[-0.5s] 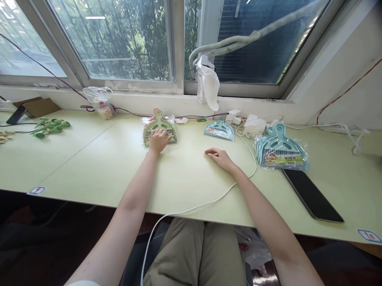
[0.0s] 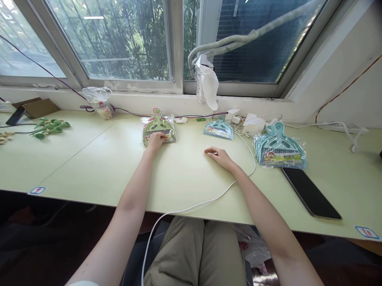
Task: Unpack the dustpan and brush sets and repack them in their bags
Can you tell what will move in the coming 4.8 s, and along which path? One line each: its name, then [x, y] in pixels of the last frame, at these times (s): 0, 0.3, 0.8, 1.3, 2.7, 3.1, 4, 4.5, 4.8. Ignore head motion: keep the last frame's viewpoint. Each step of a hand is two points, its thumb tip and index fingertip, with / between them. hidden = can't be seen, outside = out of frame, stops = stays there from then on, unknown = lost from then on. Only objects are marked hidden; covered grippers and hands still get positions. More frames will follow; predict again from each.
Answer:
left hand: [167, 138]/[168, 138] [167, 137]/[169, 138] [168, 136]/[166, 134] [164, 133]/[165, 137] [158, 145]/[153, 137] [158, 144]/[152, 137] [162, 143]/[162, 135] [163, 142]/[164, 139] [165, 143]/[166, 139]
right hand: [208, 154]/[204, 153] [208, 154]/[204, 153] [187, 156]/[182, 154] [168, 144]/[163, 136] [169, 144]/[167, 134] [168, 143]/[165, 137] [171, 143]/[170, 135] [169, 142]/[165, 139] [168, 142]/[165, 139]

